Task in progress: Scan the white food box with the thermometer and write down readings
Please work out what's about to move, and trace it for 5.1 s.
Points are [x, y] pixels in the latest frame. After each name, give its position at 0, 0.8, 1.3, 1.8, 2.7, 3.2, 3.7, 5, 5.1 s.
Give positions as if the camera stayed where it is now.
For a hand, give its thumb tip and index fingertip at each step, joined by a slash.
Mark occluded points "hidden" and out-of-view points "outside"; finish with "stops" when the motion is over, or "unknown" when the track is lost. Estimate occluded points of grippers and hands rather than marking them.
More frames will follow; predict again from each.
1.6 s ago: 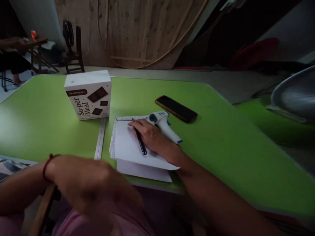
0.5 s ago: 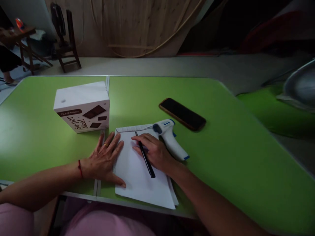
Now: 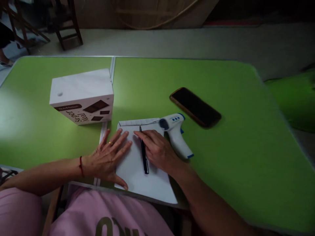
white Super Meal food box: [84, 98] [84, 98] [84, 98] [84, 98] [84, 98] [81, 96] [125, 97] [126, 100] [126, 100]
white and blue infrared thermometer: [176, 132] [176, 132] [176, 132] [176, 132] [176, 132] [172, 133] [151, 140] [133, 142] [134, 142]
black pen: [144, 151] [154, 165] [152, 177] [152, 195] [142, 171] stops
white paper notepad: [143, 161] [142, 164] [138, 167] [137, 167] [130, 173] stops
left hand: [129, 192]/[133, 144] [134, 195]/[142, 176] [131, 203]/[143, 174] [130, 198]/[144, 176] [65, 135]/[62, 128] [82, 119]/[82, 107] [114, 113]/[111, 103] [114, 123]/[114, 101] [114, 123]/[114, 101]
right hand: [146, 142]/[133, 133] [143, 156]/[144, 146] [142, 172]/[141, 152] [147, 179]/[137, 162] [159, 154]/[140, 150] [164, 137]/[174, 140] [143, 142]/[138, 135] [127, 144]/[126, 139] [127, 144]/[126, 139]

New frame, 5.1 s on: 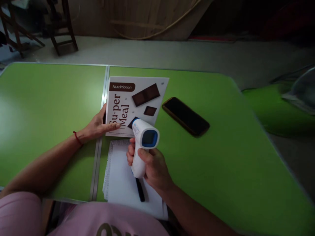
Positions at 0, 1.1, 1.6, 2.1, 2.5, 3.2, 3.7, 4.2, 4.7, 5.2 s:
white Super Meal food box: [135, 106] [134, 106] [135, 102] [136, 98] stops
white and blue infrared thermometer: [143, 146] [142, 146] [152, 140] [154, 137] [151, 140] stops
black pen: [138, 184] [138, 184] [138, 184] [138, 184] [134, 170] [148, 152] [133, 157] stops
right hand: [135, 147]/[131, 143] [134, 149]/[129, 142] [144, 145]/[145, 144] [148, 144]/[157, 137] [130, 158]/[126, 155] [128, 148]/[128, 147] [118, 148]/[120, 152] stops

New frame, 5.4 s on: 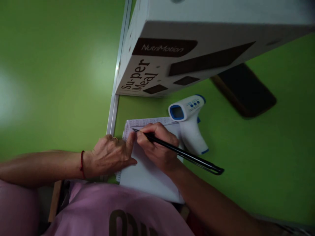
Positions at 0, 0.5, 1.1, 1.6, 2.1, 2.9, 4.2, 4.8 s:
black pen: [177, 150] [177, 151] [180, 150] [184, 150] [183, 150] [182, 149] [185, 152] [156, 164]
left hand: [135, 161]/[130, 135] [135, 161]/[131, 134] [135, 160]/[131, 134] [135, 161]/[131, 134] [135, 160]/[131, 133] [134, 161]/[131, 134] [134, 161]/[132, 133] [131, 122]/[120, 115]
right hand: [139, 131]/[140, 137] [141, 131]/[142, 137] [142, 131]/[143, 137] [145, 131]/[146, 136] [144, 130]/[145, 135] [144, 131]/[145, 136] [146, 131]/[148, 138] [174, 139]/[160, 132]

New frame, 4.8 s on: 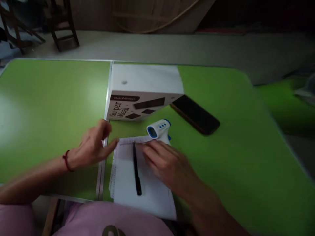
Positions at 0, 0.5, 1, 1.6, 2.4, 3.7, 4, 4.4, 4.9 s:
white Super Meal food box: [143, 92] [139, 95] [140, 100] [139, 101] [139, 100] [146, 94] stops
white and blue infrared thermometer: [160, 130] [167, 137] [165, 144] [148, 140] [148, 139] [154, 141] stops
black pen: [136, 168] [136, 168] [136, 168] [136, 168] [136, 168] [136, 168] [129, 167] [130, 165] [144, 163]
left hand: [117, 138]/[109, 134] [118, 116]/[115, 98] [124, 117]/[120, 108] [123, 119]/[120, 110] [124, 119]/[121, 109] [117, 128]/[110, 110] [123, 180]/[119, 156] [129, 181]/[121, 152] [121, 172]/[121, 153]
right hand: [149, 152]/[140, 147] [162, 142]/[168, 142] [157, 146]/[148, 138] [142, 143]/[133, 139] [141, 144]/[134, 140] [152, 151]/[147, 147] [141, 154]/[135, 156] [140, 150]/[136, 152] [126, 151]/[127, 153]

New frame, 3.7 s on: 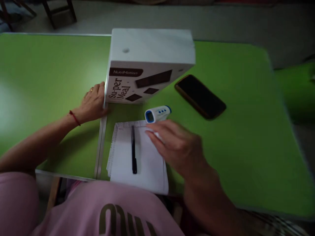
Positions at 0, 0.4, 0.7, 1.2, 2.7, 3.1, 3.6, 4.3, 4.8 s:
black pen: [133, 150] [126, 148] [126, 146] [141, 143] [142, 143] [142, 143] [143, 144] [143, 144] [146, 144]
left hand: [115, 111]/[108, 92] [119, 161]/[117, 139] [125, 161]/[118, 135] [118, 154]/[118, 136] [119, 153]/[119, 135] stops
right hand: [150, 132]/[145, 128] [139, 136]/[132, 139] [138, 132]/[134, 134] [123, 133]/[124, 135] [124, 132]/[125, 137] [124, 132]/[125, 137] [124, 133]/[125, 137] [125, 132]/[126, 138] [127, 132]/[128, 137]

